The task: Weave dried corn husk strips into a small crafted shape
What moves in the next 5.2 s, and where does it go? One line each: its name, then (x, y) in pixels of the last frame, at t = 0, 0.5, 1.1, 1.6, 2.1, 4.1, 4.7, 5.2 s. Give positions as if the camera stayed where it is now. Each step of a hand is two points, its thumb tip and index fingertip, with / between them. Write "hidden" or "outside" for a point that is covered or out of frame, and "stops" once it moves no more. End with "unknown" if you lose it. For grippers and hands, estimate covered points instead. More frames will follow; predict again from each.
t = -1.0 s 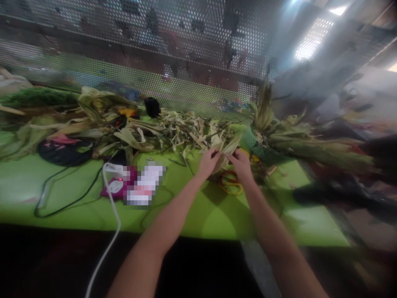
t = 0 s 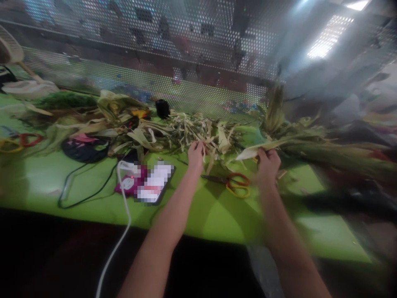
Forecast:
pale corn husk strips: (251, 152) (242, 158) (238, 155) (232, 146) (232, 147) (208, 135) (235, 147) (236, 149)
left hand: (203, 141)/(205, 145) (214, 146)/(214, 145) (232, 160)/(230, 161) (230, 156)/(228, 158) (232, 158)/(230, 157) (212, 143)/(208, 143) (230, 156)/(233, 158) (230, 158)/(228, 159)
right hand: (260, 149)/(262, 154) (244, 153)/(245, 154) (241, 152)/(242, 154) (235, 155)/(237, 158) (234, 158)/(235, 160) (239, 157)/(240, 157) (230, 159)/(235, 156) (231, 160)/(234, 161)

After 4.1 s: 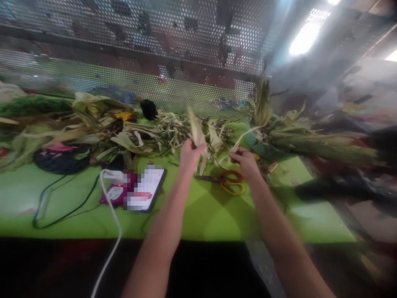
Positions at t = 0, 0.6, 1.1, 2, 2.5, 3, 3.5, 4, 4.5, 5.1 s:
pale corn husk strips: (197, 134) (226, 144) (228, 147) (203, 136) (194, 128) (231, 159) (231, 153) (214, 140) (176, 127) (208, 134)
left hand: (202, 143)/(199, 143) (221, 154)/(225, 156) (222, 156)/(220, 157) (188, 135)/(186, 137) (199, 139)/(197, 142) (228, 161)/(232, 156) (226, 165)/(227, 165) (210, 153)/(210, 152) (185, 135)/(185, 142) (209, 145)/(209, 150)
right hand: (230, 154)/(232, 154) (222, 158)/(227, 153) (223, 158)/(226, 159) (233, 152)/(237, 157) (232, 152)/(235, 155) (226, 155)/(228, 156) (232, 152)/(233, 152) (227, 154)/(228, 146) (208, 172)/(208, 170) (217, 160)/(218, 156)

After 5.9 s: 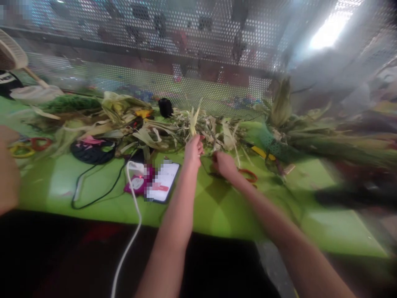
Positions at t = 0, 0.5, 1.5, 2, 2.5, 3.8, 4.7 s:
pale corn husk strips: (194, 123) (206, 128) (234, 139) (233, 137) (215, 126) (181, 125) (220, 131)
right hand: (216, 161)/(213, 159) (238, 157)/(239, 150) (254, 151)/(261, 134) (260, 147)/(259, 137) (248, 152)/(246, 151) (227, 145)/(229, 145) (228, 155)/(233, 155)

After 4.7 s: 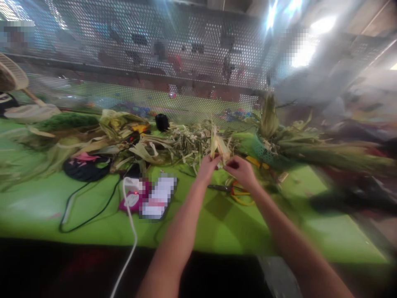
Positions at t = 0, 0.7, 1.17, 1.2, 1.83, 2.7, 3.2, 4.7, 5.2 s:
pale corn husk strips: (215, 144) (220, 147) (183, 143) (174, 140) (196, 139) (226, 150) (227, 147) (226, 152) (226, 151)
left hand: (223, 156)/(220, 157) (223, 157)/(221, 160) (185, 143)/(187, 149) (182, 143)/(184, 149) (206, 148)/(202, 151) (231, 163)/(223, 163) unknown
right hand: (224, 166)/(229, 166) (234, 159)/(236, 157) (245, 155)/(248, 156) (245, 155)/(248, 156) (241, 156)/(242, 155) (229, 161)/(231, 162) (232, 159)/(234, 159) (228, 163)/(231, 164) (220, 161)/(221, 160)

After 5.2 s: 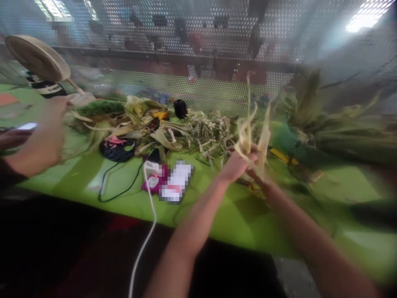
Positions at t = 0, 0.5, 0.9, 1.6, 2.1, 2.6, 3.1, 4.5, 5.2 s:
pale corn husk strips: (248, 141) (224, 134) (220, 131) (227, 134) (234, 138) (235, 138) stops
left hand: (259, 153)/(254, 152) (234, 138)/(231, 140) (229, 135)/(223, 139) (237, 144)/(232, 144) (243, 147)/(238, 149) unknown

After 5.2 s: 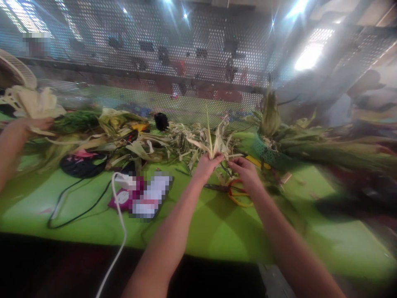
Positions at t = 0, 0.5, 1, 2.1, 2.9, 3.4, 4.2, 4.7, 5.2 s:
pale corn husk strips: (213, 146) (210, 146) (209, 145) hidden (206, 147) (214, 147) (211, 147) (213, 146) (205, 144)
right hand: (228, 163)/(229, 163) (237, 157)/(234, 157) (229, 162)/(230, 164) (241, 158)/(240, 151) (223, 167)/(226, 167) (227, 163)/(228, 163) (226, 164)/(226, 164) (226, 163)/(225, 165) (239, 158)/(240, 150)

